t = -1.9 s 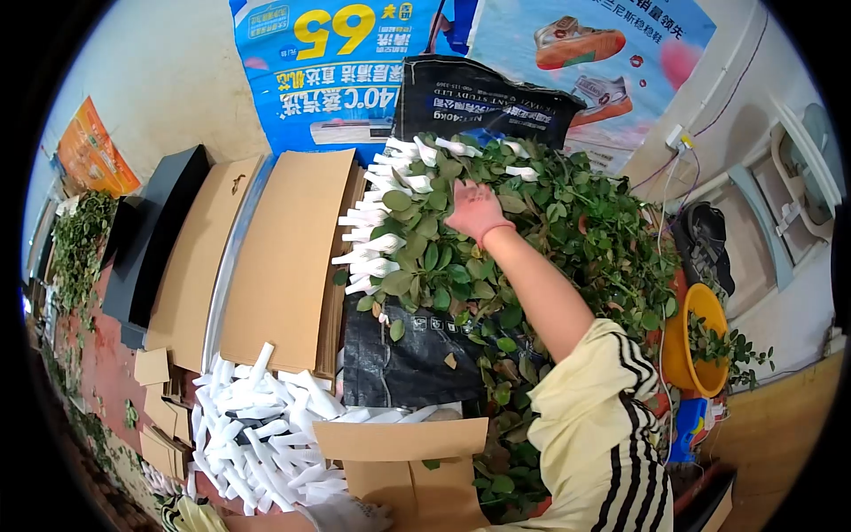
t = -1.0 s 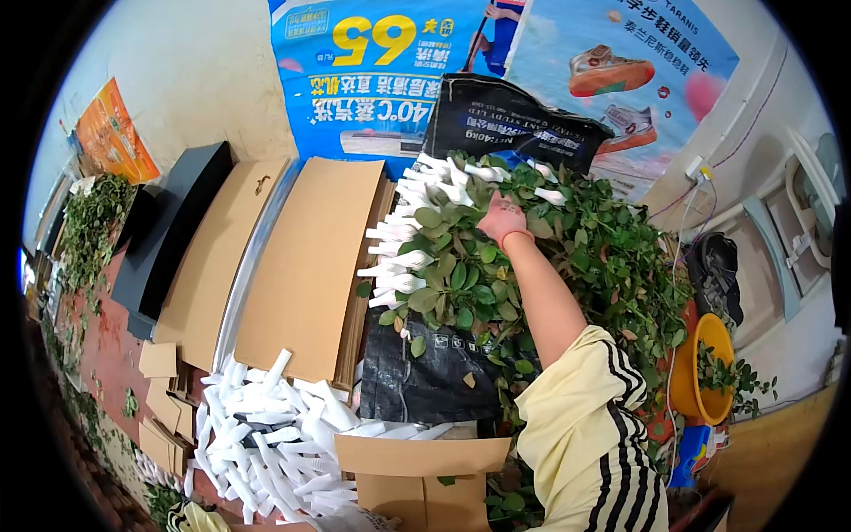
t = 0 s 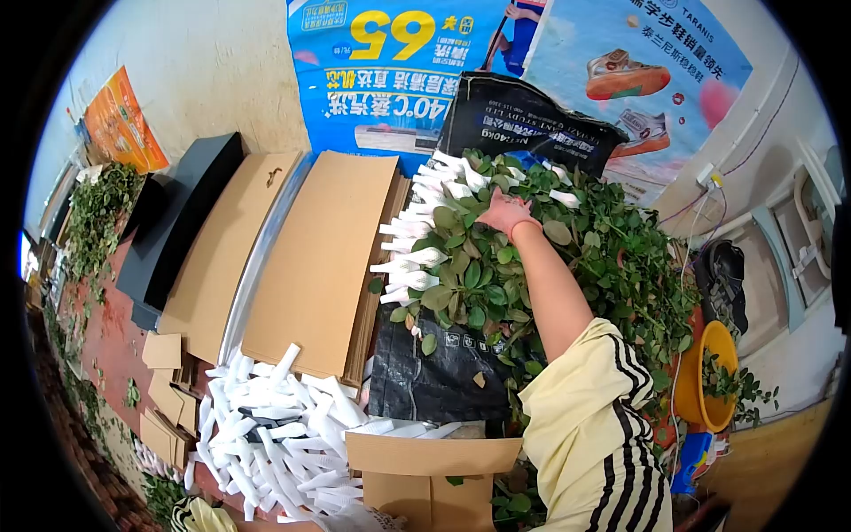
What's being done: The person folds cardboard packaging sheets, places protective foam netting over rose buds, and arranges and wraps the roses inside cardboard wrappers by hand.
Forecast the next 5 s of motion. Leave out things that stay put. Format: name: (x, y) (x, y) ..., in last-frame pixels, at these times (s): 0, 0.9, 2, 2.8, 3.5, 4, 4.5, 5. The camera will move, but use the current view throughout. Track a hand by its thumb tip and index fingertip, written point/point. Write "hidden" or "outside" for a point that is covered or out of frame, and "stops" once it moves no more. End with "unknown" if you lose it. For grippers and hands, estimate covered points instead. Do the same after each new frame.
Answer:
bunch of pink roses in foam nets: (521, 206) (578, 214) (698, 244) (819, 235) hidden outside (561, 525) outside
left hand: outside outside (657, 332)/(622, 229) (405, 484)/(408, 437) unknown
right hand: (475, 218)/(497, 189) (595, 186)/(590, 163) (717, 257)/(720, 231) unknown

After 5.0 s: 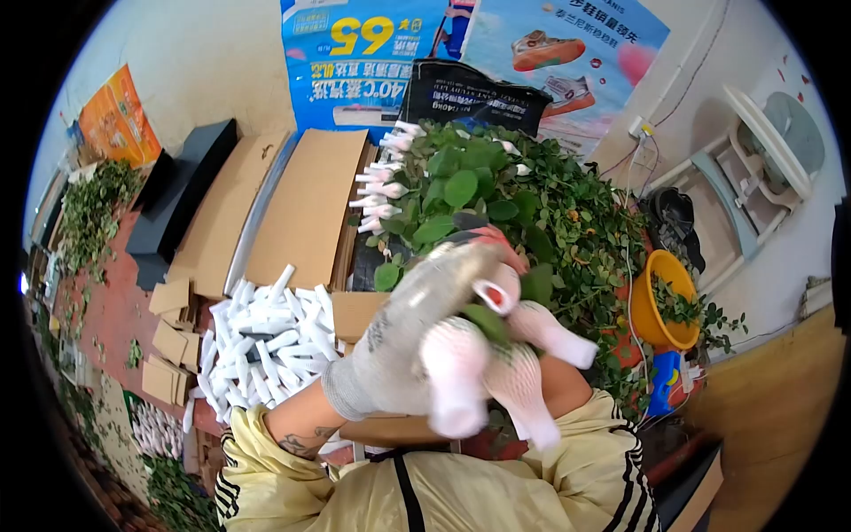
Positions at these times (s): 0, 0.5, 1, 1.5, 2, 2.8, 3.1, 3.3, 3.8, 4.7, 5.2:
bunch of pink roses in foam nets: (481, 273) (467, 263) (456, 218) (567, 135) (702, 179) (416, 371) (418, 362) (420, 359) (423, 363) stops
left hand: (484, 370)/(492, 268) (454, 353)/(446, 260) (483, 326)/(461, 250) (438, 311)/(342, 156) (375, 452)/(373, 419) (375, 446)/(370, 419) (352, 388)/(345, 354) (372, 393)/(369, 348) (359, 380)/(369, 356) (346, 367)/(346, 355) (354, 390)/(345, 362)
right hand: (473, 321)/(463, 294) (437, 281)/(437, 260) (467, 240)/(432, 198) (619, 127)/(579, 111) (690, 208)/(689, 173) (431, 381)/(426, 358) (453, 395)/(452, 350) (454, 399)/(450, 368) (434, 407)/(420, 401) (464, 387)/(449, 359) (456, 372)/(444, 352)

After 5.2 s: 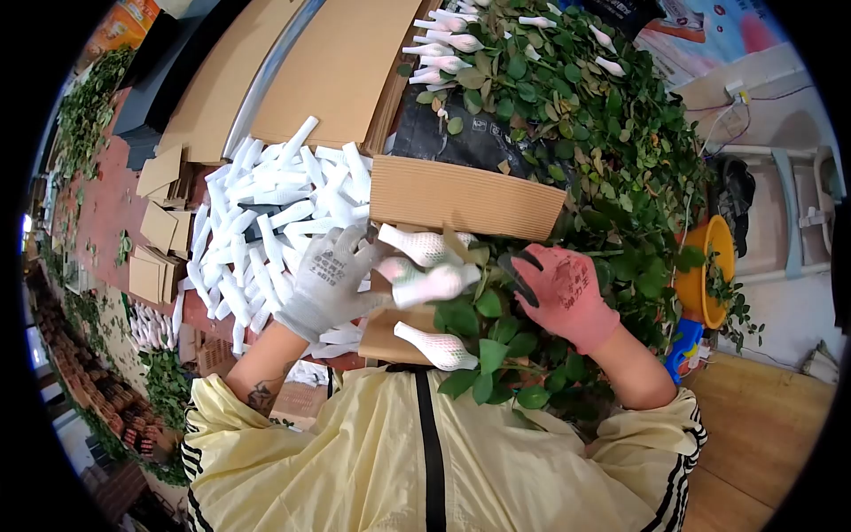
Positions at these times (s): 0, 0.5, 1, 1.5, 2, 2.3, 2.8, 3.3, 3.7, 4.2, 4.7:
bunch of pink roses in foam nets: (495, 290) (501, 293) (487, 296) (490, 296) (504, 289) (513, 294) (488, 284) (523, 289) (523, 289) (523, 289) (507, 275)
long-stemmed pink rose: (508, 367) (508, 367) (508, 367) (508, 367) (508, 367) (508, 367) (508, 367) (505, 372) (761, 417) (704, 124) (530, 147)
long-stemmed pink rose: hidden hidden (492, 304) (500, 298) (532, 267) (587, 250) (497, 271) (499, 273) stops
white foam net sleeve: hidden hidden (427, 311) (440, 317) (450, 277) (528, 216) (417, 270) stops
left hand: (384, 296)/(376, 256) (380, 301)/(394, 261) (393, 310)/(408, 294) (400, 315)/(412, 271) (389, 308)/(398, 282) (403, 307)/(401, 267) (377, 320)/(389, 293) (413, 322)/(448, 279) (414, 321)/(444, 277) (406, 294)/(405, 248) (407, 277)/(409, 257)
right hand: (521, 293)/(512, 264) (529, 319)/(521, 284) (505, 319)/(491, 294) (519, 320)/(509, 290) (536, 291)/(538, 256) (583, 266)/(590, 228) (496, 284)/(495, 281) (489, 380)/(496, 352) (776, 421)/(780, 415) (695, 121)/(674, 89) (485, 341)/(477, 307)

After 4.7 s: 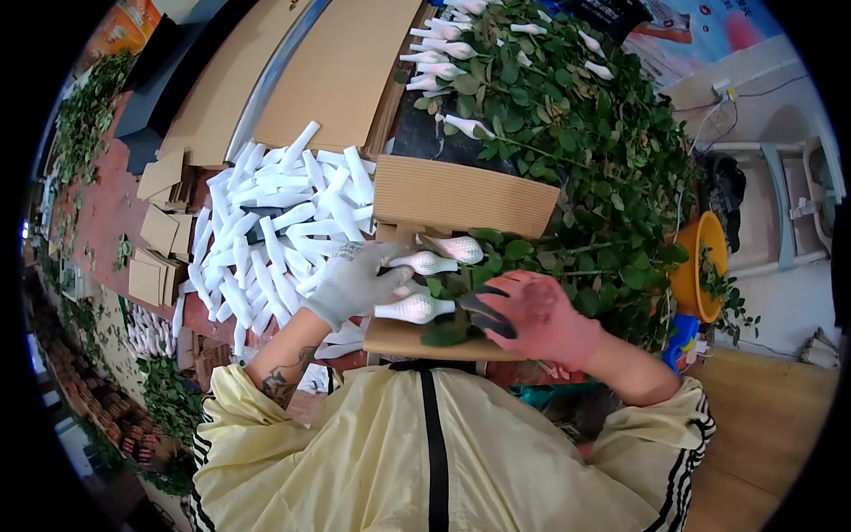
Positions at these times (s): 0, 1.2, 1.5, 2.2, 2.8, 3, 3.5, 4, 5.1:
bunch of pink roses in foam nets: (505, 270) (499, 275) (495, 275) (498, 275) (491, 274) (489, 269) (492, 272) (489, 281) (504, 274)
long-stemmed pink rose: (492, 270) (483, 283) (481, 282) (487, 277) (484, 281) (478, 276) (480, 280) (484, 287) (487, 288)
white foam net sleeve: (423, 263) (421, 282) (421, 279) (420, 286) (416, 288) (412, 277) (413, 287) (410, 294) hidden
left hand: (410, 273)/(411, 254) (397, 295)/(397, 277) (393, 294)/(398, 272) (393, 296)/(389, 287) (392, 294)/(382, 290) (393, 290)/(377, 278) (386, 315)/(373, 303) (361, 317)/(359, 313) (416, 322)/(443, 293)
right hand: (486, 332)/(478, 299) (458, 325)/(448, 305) (449, 325)/(446, 298) (448, 326)/(442, 302) (445, 320)/(431, 295) (436, 322)/(433, 298) (443, 325)/(444, 305) stops

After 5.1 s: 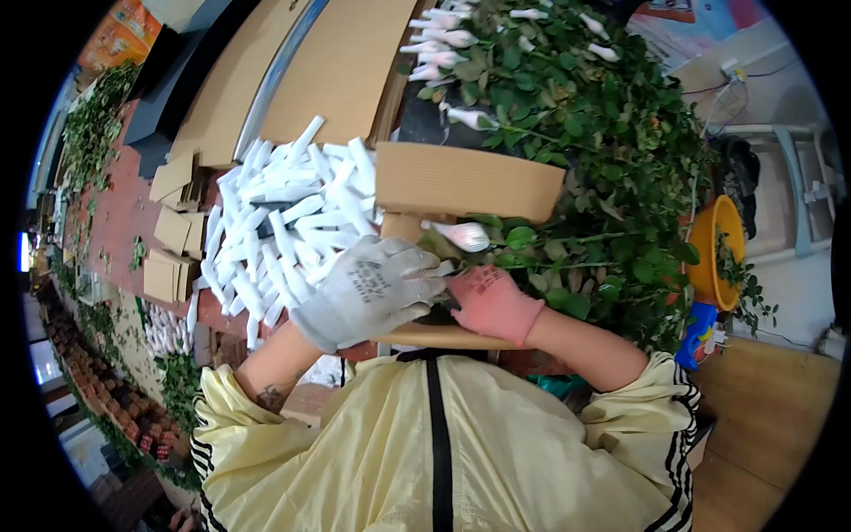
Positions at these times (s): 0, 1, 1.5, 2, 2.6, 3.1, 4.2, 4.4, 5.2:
long-stemmed pink rose: (492, 273) (777, 419) (549, 503) (527, 482) (492, 449) hidden hidden hidden hidden
white foam net sleeve: hidden hidden outside outside (396, 408) hidden hidden hidden hidden
white foam net sleeve: hidden hidden hidden hidden hidden hidden (421, 277) (424, 272) (412, 297)
left hand: (418, 307)/(444, 277) (432, 301)/(447, 285) outside/(572, 504) outside (406, 409)/(400, 411) (318, 398)/(292, 375) (374, 270)/(381, 235) (393, 275)/(400, 246) (386, 303)/(400, 283)

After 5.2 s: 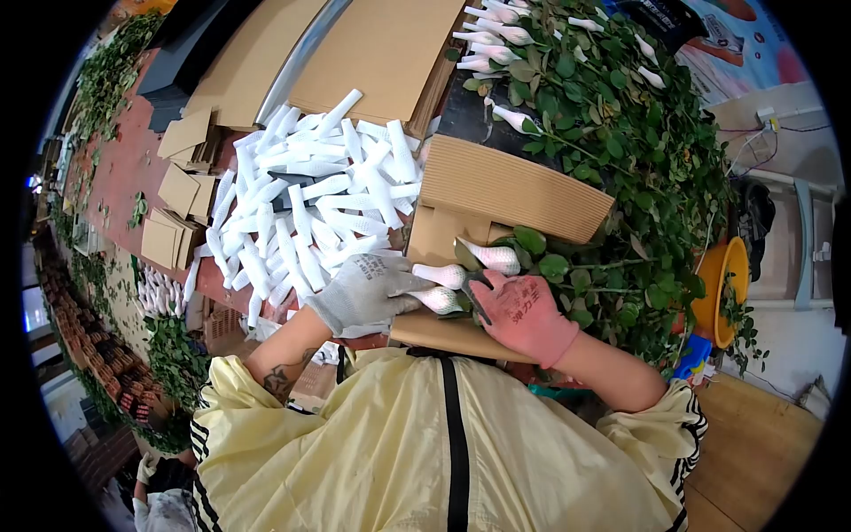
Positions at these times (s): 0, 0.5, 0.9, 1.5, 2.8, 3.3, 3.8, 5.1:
left hand: (411, 303)/(429, 284) (415, 246)/(411, 246) (432, 248)/(419, 248) (405, 302)/(401, 282) (440, 359)/(451, 324) (437, 263)/(450, 241) (452, 345)/(462, 307) (424, 286)/(421, 274)
right hand: (481, 318)/(479, 286) (470, 320)/(464, 285) (470, 327)/(472, 298) (461, 324)/(458, 290) (464, 317)/(471, 295) (471, 322)/(474, 303) (476, 322)/(481, 304) (483, 307)/(474, 279)

